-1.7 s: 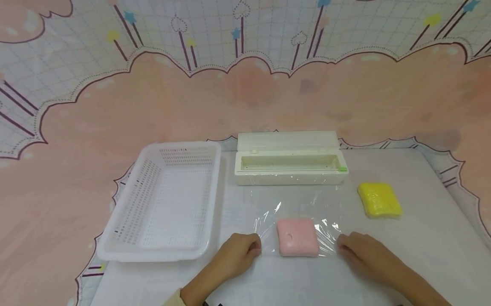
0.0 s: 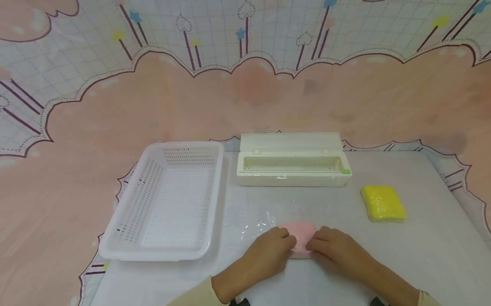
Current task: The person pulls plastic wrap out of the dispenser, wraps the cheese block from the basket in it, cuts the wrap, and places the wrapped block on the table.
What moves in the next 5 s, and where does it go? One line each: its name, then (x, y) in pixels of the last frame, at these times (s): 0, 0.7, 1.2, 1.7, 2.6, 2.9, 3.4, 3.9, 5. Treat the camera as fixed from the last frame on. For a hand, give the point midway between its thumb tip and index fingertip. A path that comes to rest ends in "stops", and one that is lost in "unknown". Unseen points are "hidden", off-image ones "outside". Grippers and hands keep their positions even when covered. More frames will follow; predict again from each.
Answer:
pink cheese block: (299, 238) (297, 221) (296, 211) (297, 203) (296, 197) stops
clear plastic wrap sheet: (296, 221) (296, 210) (296, 204) (296, 199) (295, 195) stops
left hand: (284, 249) (283, 213) (284, 206) (285, 189) (282, 194) (282, 192) (319, 168) (338, 170) (318, 170)
right hand: (303, 251) (299, 216) (300, 198) (295, 195) (294, 194) (311, 182) (333, 170) stops

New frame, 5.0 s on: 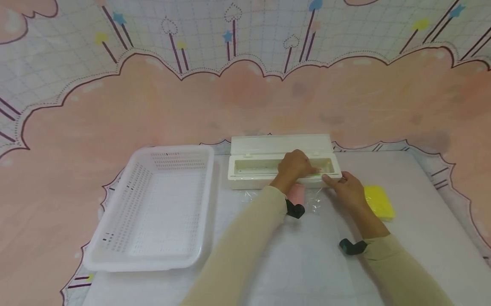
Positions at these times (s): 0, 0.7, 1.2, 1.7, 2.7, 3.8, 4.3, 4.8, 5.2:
pink cheese block: (289, 198) (289, 198) (289, 198) (289, 198) (289, 198) (290, 198) (294, 226) (294, 236) (294, 236)
clear plastic wrap sheet: (288, 197) (288, 197) (288, 197) (288, 197) (288, 197) (290, 197) (293, 221) (293, 230) (293, 231)
green slide cutter: hidden hidden (286, 174) (261, 174) (233, 174) stops
left hand: (309, 171) (307, 172) (276, 169) (241, 166) (258, 190) (277, 200) (280, 230) (270, 208) (270, 213)
right hand: (325, 174) (324, 174) (325, 174) (325, 174) (328, 175) (290, 197) (305, 199) (294, 208) (296, 210)

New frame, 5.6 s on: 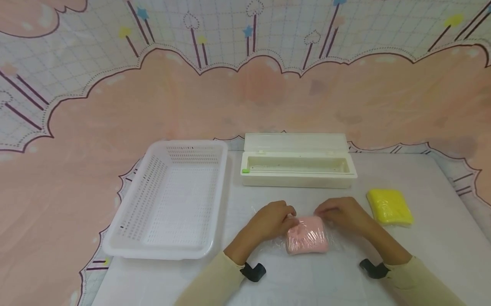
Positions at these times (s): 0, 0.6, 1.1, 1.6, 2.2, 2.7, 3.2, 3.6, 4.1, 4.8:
pink cheese block: (307, 235) (306, 236) (284, 209) (290, 211) (289, 210) (290, 221) (290, 221) (290, 221) (287, 221) (289, 226)
clear plastic wrap sheet: (305, 235) (302, 239) (283, 218) (289, 218) (289, 214) (290, 219) (290, 219) (290, 219) (287, 220) (289, 231)
left hand: (291, 220) (290, 225) (271, 212) (268, 219) (279, 230) (281, 220) (280, 230) (279, 229) (287, 229) (283, 219)
right hand: (313, 214) (301, 217) (301, 212) (297, 228) (295, 231) (291, 225) (292, 233) (294, 233) (301, 222) (297, 230)

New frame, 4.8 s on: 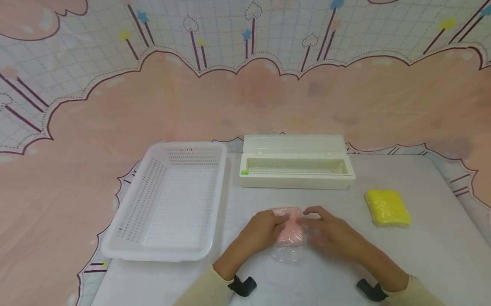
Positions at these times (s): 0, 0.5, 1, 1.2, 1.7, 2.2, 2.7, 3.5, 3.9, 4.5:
pink cheese block: (288, 227) (288, 224) (289, 226) (289, 231) (289, 231) (288, 232) (285, 236) (294, 233) (308, 224) hidden
clear plastic wrap sheet: (288, 232) (287, 228) (289, 227) (289, 231) (289, 231) (288, 232) (285, 236) (294, 233) (308, 224) hidden
left hand: (282, 220) (277, 241) (281, 244) (284, 241) (281, 248) (280, 238) (278, 244) (281, 220) (294, 214) unknown
right hand: (296, 232) (290, 242) (294, 235) (292, 238) (292, 246) (290, 243) (287, 231) (295, 218) (312, 209) unknown

